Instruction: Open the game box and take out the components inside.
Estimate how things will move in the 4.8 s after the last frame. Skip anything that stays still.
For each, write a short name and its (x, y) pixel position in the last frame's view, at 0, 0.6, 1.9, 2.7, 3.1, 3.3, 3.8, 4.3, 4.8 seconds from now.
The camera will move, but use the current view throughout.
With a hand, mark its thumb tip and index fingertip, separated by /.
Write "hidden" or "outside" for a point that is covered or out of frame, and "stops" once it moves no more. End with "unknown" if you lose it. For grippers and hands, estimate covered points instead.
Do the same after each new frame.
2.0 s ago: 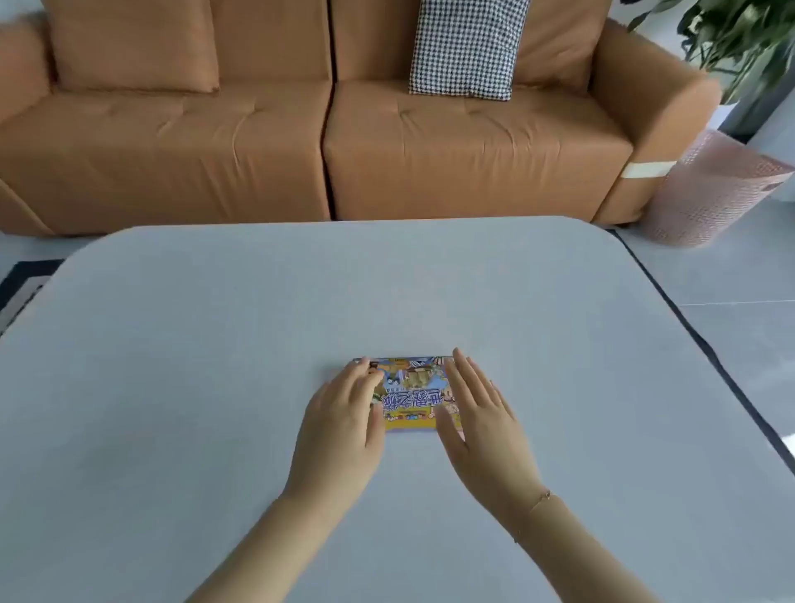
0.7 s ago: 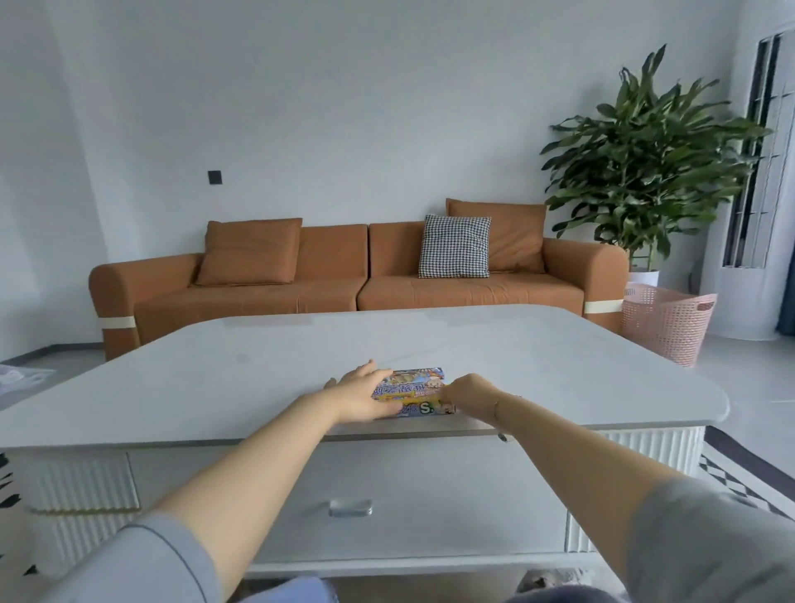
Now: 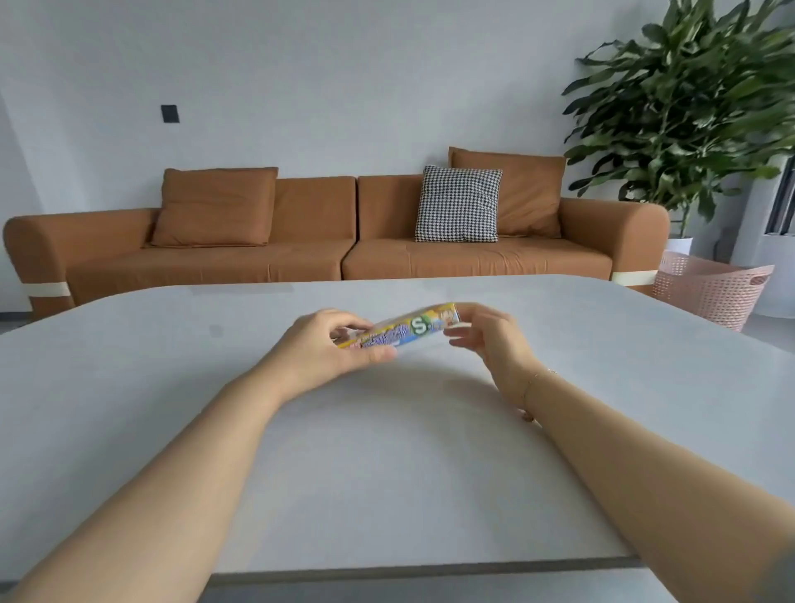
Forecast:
colorful cardboard game box: (397, 329) (356, 307) (360, 348) (359, 349) (355, 342) (354, 343) (358, 351) (367, 362) (357, 362)
left hand: (397, 353)/(380, 332) (328, 296)/(275, 275) (326, 321)/(325, 334) (326, 321)/(326, 345) (323, 319)/(330, 344) (324, 320)/(330, 346) (329, 322)/(331, 347) (317, 339)/(333, 356) (310, 345)/(317, 357)
right hand: (467, 330)/(443, 312) (422, 296)/(417, 305) (437, 339)/(422, 362) (432, 331)/(419, 354) (441, 322)/(431, 335) (453, 328)/(448, 323) (434, 337)/(437, 357) (448, 345)/(442, 369) (456, 344)/(457, 355)

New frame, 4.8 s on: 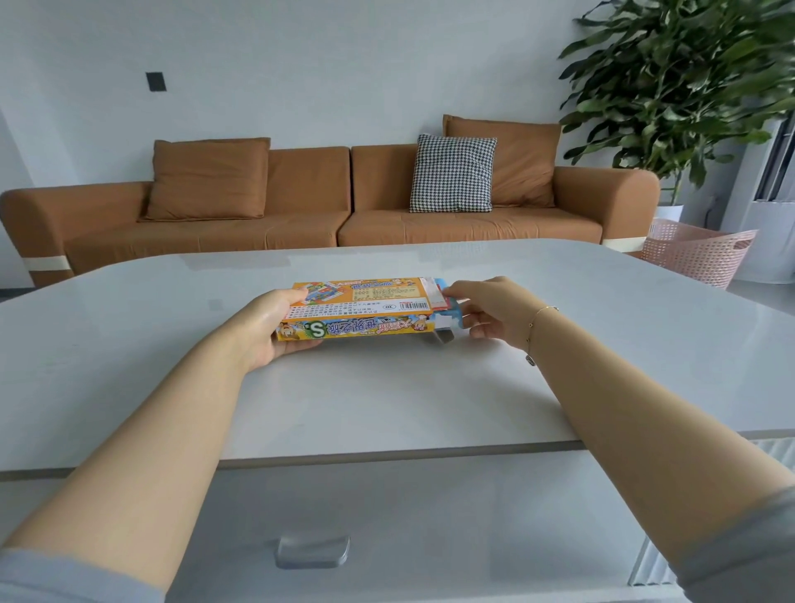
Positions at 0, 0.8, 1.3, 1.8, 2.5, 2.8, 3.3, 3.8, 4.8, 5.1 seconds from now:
colorful cardboard game box: (355, 308) (335, 298) (323, 295) (328, 240) (335, 292) (328, 310) (347, 296) (342, 301) (338, 305) (331, 297)
blue plastic tray: (448, 312) (463, 302) (495, 299) (473, 318) (466, 320) stops
pink and white paper sheet: (434, 293) (454, 276) (497, 276) (471, 295) (477, 297) stops
colorful folded game board: hidden (476, 291) (509, 290) (470, 309) stops
left hand: (312, 293)/(319, 303) (289, 289)/(294, 297) (274, 288)/(281, 297) (319, 193)/(304, 157) (293, 213)/(276, 234) (285, 269)/(284, 300) (303, 293)/(330, 274) (286, 317)/(304, 270) (305, 331)/(326, 306) (313, 335)/(326, 295)
right hand: (444, 290)/(445, 303) (486, 277)/(490, 280) (534, 277)/(542, 278) (518, 296)/(534, 314) (383, 301)/(371, 262) (378, 288)/(381, 302) (403, 287)/(404, 302) (393, 292)/(395, 317) (353, 304)/(370, 295) (382, 301)/(366, 290)

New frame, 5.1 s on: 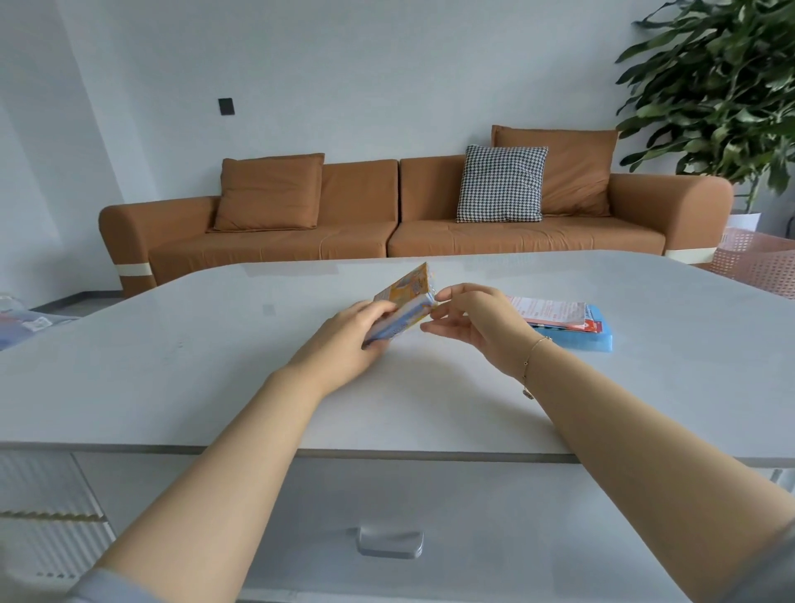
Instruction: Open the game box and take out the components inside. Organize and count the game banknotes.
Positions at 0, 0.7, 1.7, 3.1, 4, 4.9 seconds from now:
colorful cardboard game box: (397, 306) (345, 321) (198, 334) stops
blue plastic tray: (559, 337) (559, 337) (559, 337) (559, 337) (535, 331) (541, 328)
pink and white paper sheet: (547, 310) (547, 310) (547, 310) (395, 291) (294, 336) (284, 342)
colorful folded game board: (575, 326) (575, 326) (575, 326) (575, 326) (525, 313) (525, 312)
left hand: (387, 342)/(399, 304) (293, 326)/(268, 327) (246, 321)/(245, 288) (366, 295)/(366, 281) (317, 320)/(282, 324) (487, 317)/(495, 307)
right hand: (453, 312)/(438, 301) (435, 320)/(417, 328) (443, 329)/(431, 342) (525, 277)/(508, 264) (544, 337)/(524, 320) (537, 313)/(533, 314)

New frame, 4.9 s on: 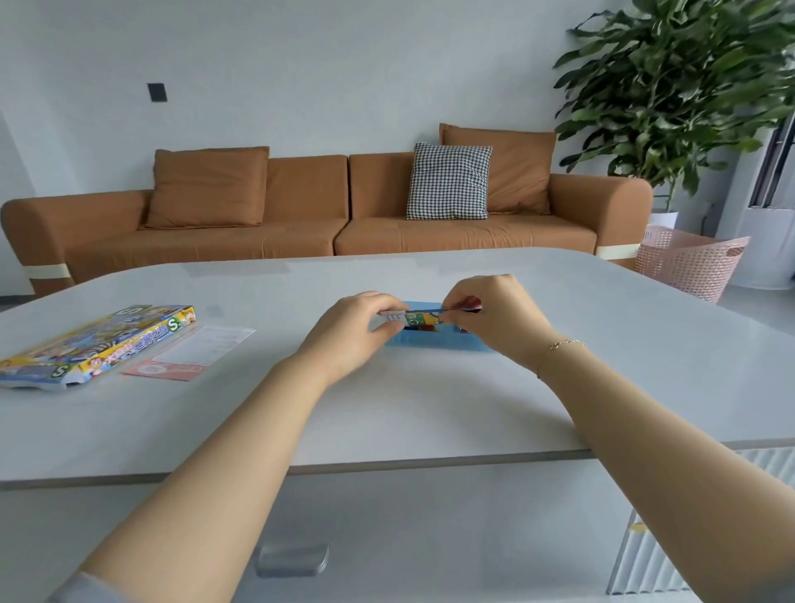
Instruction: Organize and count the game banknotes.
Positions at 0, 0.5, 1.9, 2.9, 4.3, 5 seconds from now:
blue plastic tray: (435, 336) (435, 336) (435, 336) (462, 328) (473, 339) (460, 326)
colorful folded game board: (427, 313) (342, 243) (260, 338) stops
stack of game banknotes: hidden hidden (480, 316) (494, 325) (506, 307) (491, 294)
left hand: (400, 318)/(409, 307) (286, 257)/(302, 262) (347, 305)/(353, 295) (421, 333)/(440, 324) (404, 306)/(405, 316) (411, 305)/(428, 302)
right hand: (448, 313)/(445, 314) (423, 299)/(420, 251) (502, 296)/(473, 292) (497, 335)/(481, 319) (502, 311)/(525, 328) (490, 295)/(497, 315)

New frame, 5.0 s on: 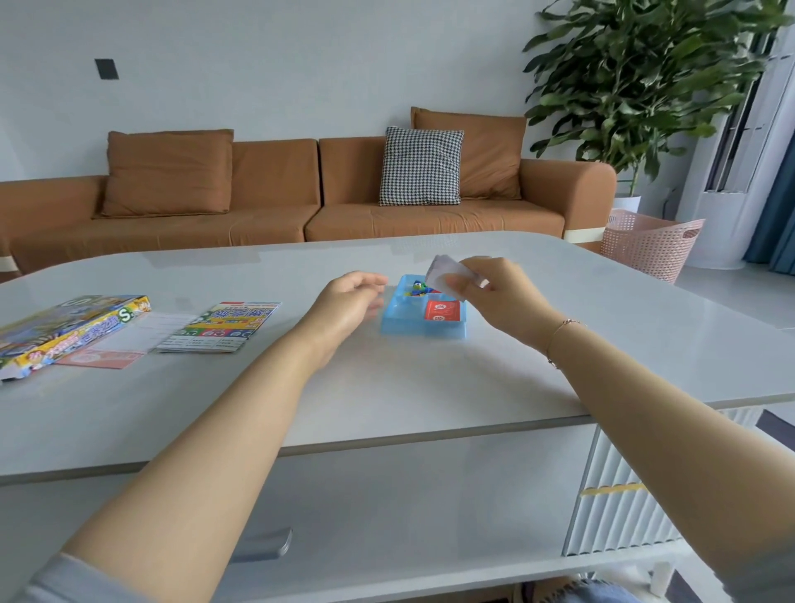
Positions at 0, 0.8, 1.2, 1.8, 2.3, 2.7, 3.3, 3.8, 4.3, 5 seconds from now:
stack of game banknotes: (450, 275) (366, 315) (338, 327) (342, 331) (351, 337) (335, 303) (333, 304) (343, 308) stops
left hand: (372, 288)/(389, 284) (355, 317)/(355, 322) (324, 323)/(322, 319) (331, 335)/(343, 314) (331, 335)/(346, 320) (333, 307)/(338, 314) (341, 310)/(349, 316) stops
right hand: (449, 276)/(456, 295) (372, 316)/(352, 289) (383, 316)/(382, 319) (363, 335)/(385, 351) (367, 327)/(386, 348) (356, 276)/(357, 300) (338, 292)/(348, 296) (330, 293)/(351, 300) (339, 298)/(347, 298) (343, 297)/(350, 301)

